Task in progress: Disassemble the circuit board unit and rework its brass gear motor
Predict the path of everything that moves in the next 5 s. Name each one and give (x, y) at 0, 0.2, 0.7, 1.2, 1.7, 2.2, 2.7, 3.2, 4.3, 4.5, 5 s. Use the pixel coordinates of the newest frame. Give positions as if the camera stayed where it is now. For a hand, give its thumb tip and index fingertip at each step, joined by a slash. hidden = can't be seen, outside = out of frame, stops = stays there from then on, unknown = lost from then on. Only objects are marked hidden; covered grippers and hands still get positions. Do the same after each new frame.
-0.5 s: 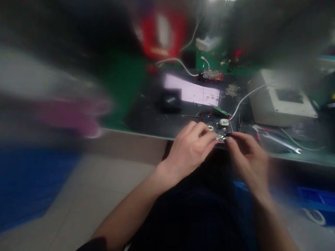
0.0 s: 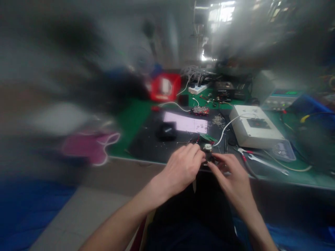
black plastic cover plate: hidden hidden hidden hidden (196, 153) (199, 153) (199, 151) (201, 151) (199, 124) (197, 124) (186, 133)
left hand: (203, 159)/(202, 159) (202, 158)/(202, 157) (200, 162)/(201, 161) (197, 159)/(199, 162) (193, 156)/(196, 148) (193, 151)/(194, 152) (192, 149)/(195, 150) (195, 156)/(192, 158) (198, 128)/(196, 120) (195, 129)/(192, 121) (179, 145)/(177, 132)
right hand: (212, 164)/(214, 155) (208, 163)/(210, 152) (208, 161)/(209, 154) (207, 164)/(212, 149) (209, 161)/(204, 155) (208, 160)/(212, 153) (208, 160)/(211, 152) (210, 160)/(213, 152) (208, 159)/(210, 155) (207, 160)/(209, 156) (219, 153)/(219, 147)

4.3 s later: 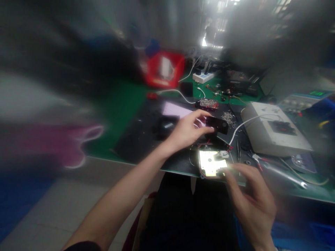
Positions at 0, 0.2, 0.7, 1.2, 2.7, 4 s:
brass gear motor housing: (214, 163) (214, 163) (214, 161) (215, 164) (206, 151) (200, 148)
green circuit board: (220, 143) (220, 143) (220, 143) (218, 140) (237, 138) (212, 133)
black plastic cover plate: (216, 125) (213, 124) (197, 136) (197, 136) (197, 136) hidden
left hand: (212, 130)/(210, 118) (209, 130)/(204, 119) (185, 149)/(183, 132) (208, 159)/(207, 148) (208, 166)/(201, 132) (203, 120)/(210, 113)
right hand: (229, 175)/(231, 170) (226, 175)/(231, 170) (241, 166)/(240, 157) (227, 148)/(227, 143) (241, 151)/(242, 149) (229, 132)/(227, 129)

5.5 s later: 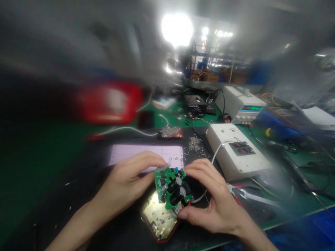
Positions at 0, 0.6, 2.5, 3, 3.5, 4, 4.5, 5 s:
brass gear motor housing: (160, 218) (160, 218) (163, 209) (155, 213) (154, 217) (154, 215) (167, 204) (173, 188)
green circuit board: (173, 187) (171, 194) (167, 178) (167, 180) (167, 180) (166, 179) (168, 178) (164, 167)
left hand: (159, 171)/(165, 170) (153, 188)/(159, 176) (145, 182)/(146, 176) (143, 177)/(146, 173) (142, 179)/(147, 174) (142, 179)/(147, 173) (151, 177)/(156, 170) (152, 165)/(153, 160)
right hand: (179, 214)/(183, 176) (181, 206)/(188, 189) (167, 228)/(185, 193) (160, 229)/(176, 201) (159, 236)/(177, 202) (161, 235)/(178, 203) (151, 245)/(191, 181) (175, 208)/(190, 172)

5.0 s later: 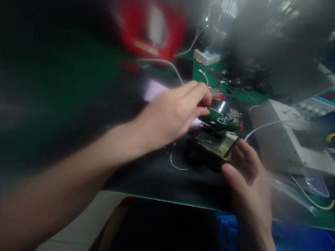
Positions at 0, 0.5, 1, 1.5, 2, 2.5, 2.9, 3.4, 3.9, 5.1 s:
brass gear motor housing: (216, 147) (216, 150) (219, 154) (219, 154) (219, 155) (220, 156) (220, 157) (216, 171) (214, 174) (213, 174)
green circuit board: (222, 119) (214, 125) (213, 124) (213, 125) (213, 126) (213, 126) (212, 126) (217, 132) stops
left hand: (206, 111)/(208, 107) (202, 117)/(207, 114) (200, 115)/(207, 115) (199, 115)/(207, 115) (200, 116)/(206, 115) (198, 112)/(204, 115) (199, 115)/(205, 116) (201, 119)/(210, 118) (201, 121)/(212, 124) (202, 122)/(212, 124)
right hand: (221, 165)/(236, 139) (229, 164)/(233, 141) (234, 168)/(233, 142) (233, 165)/(231, 142) (233, 166)/(232, 142) (235, 169)/(233, 145) (234, 172)/(234, 147) (217, 193)/(234, 159) (215, 188)/(230, 160) (213, 190)/(230, 161)

